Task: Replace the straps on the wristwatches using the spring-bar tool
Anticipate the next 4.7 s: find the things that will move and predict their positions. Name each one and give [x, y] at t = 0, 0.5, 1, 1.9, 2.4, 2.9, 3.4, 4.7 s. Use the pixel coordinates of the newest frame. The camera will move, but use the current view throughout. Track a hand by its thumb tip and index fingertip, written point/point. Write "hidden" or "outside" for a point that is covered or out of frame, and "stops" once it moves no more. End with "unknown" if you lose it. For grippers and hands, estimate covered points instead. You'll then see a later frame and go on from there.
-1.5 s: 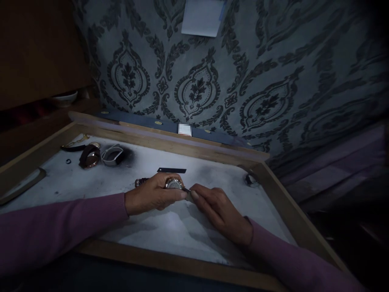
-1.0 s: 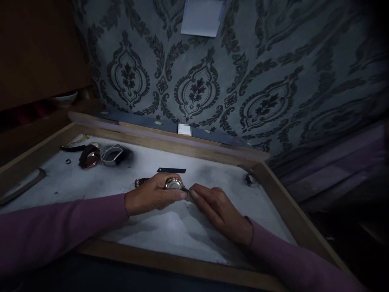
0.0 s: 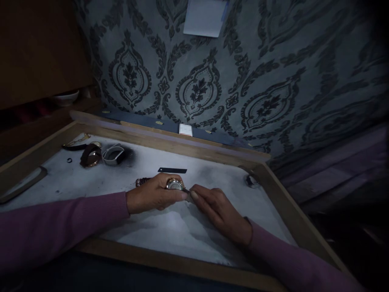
round rose-gold watch case: [175, 186] [174, 188] [174, 187] [177, 191] [174, 189] [173, 189] [174, 190] [175, 196]
brown leather strap half without buckle: [189, 193] [188, 196] [188, 195] [191, 200] [188, 197] [187, 197] [187, 198] [189, 204]
left hand: [192, 196]/[179, 196] [193, 199]/[177, 199] [194, 199]/[178, 196] [193, 208]/[177, 200] [192, 202]/[176, 198] [191, 200]/[178, 201] [193, 203]/[173, 199] [193, 210]/[176, 204]
right hand: [191, 194]/[196, 209] [191, 198]/[197, 212] [190, 194]/[198, 212] [195, 201]/[195, 214] [192, 196]/[195, 214] [188, 196]/[198, 213] [189, 199]/[198, 213] [191, 205]/[198, 218]

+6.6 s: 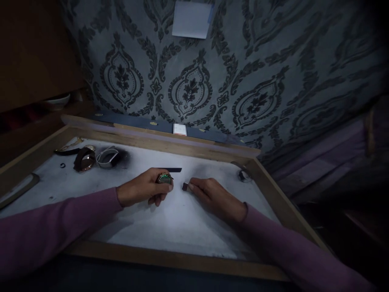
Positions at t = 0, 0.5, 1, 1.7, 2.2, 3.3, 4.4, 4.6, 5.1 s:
round rose-gold watch case: [165, 179] [164, 178] [162, 170] [163, 168] [165, 173] [154, 147] [151, 150] [151, 154] [157, 161]
brown leather strap half with buckle: [140, 181] [140, 181] [140, 181] [140, 181] [140, 181] [140, 181] [146, 178] [150, 176] [161, 196]
left hand: [176, 187]/[170, 188] [176, 187]/[171, 187] [174, 177]/[169, 178] [177, 176]/[168, 173] [178, 180]/[167, 180] [166, 144]/[157, 152] [160, 147]/[155, 154] [162, 151]/[156, 157] [166, 168]/[158, 168]
right hand: [189, 184]/[195, 196] [192, 184]/[197, 191] [195, 182]/[199, 189] [188, 191]/[191, 199] [188, 200]/[189, 204] [167, 187]/[162, 184] [161, 177]/[155, 177] [164, 175]/[160, 174] [165, 184]/[170, 178]

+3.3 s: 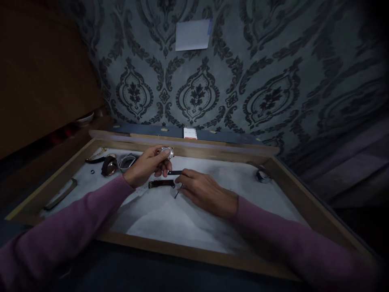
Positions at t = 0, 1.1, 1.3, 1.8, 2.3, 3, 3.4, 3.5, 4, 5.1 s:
round rose-gold watch case: [167, 152] [165, 155] [164, 158] [170, 165] [166, 164] [175, 172] [176, 174] [176, 174] [176, 178] [179, 184]
brown leather strap half with buckle: [161, 183] [164, 180] [167, 177] [177, 193] [190, 189] [194, 174] [194, 174] [194, 174] [194, 174] [192, 182]
left hand: [177, 149]/[170, 157] [172, 152]/[168, 158] [174, 156]/[169, 162] [179, 170]/[171, 171] [177, 163]/[170, 162] [187, 178]/[178, 178] [187, 172]/[180, 177] [185, 168]/[181, 176] [188, 183]/[179, 182] [189, 193]/[181, 192]
right hand: [181, 188]/[177, 186] [175, 180]/[169, 179] [177, 178]/[174, 177] [179, 186]/[183, 180] [179, 178]/[182, 180] [191, 173]/[188, 175] [192, 172]/[190, 171] [191, 173]/[189, 172] [192, 172]/[189, 172] [191, 181]/[187, 181]

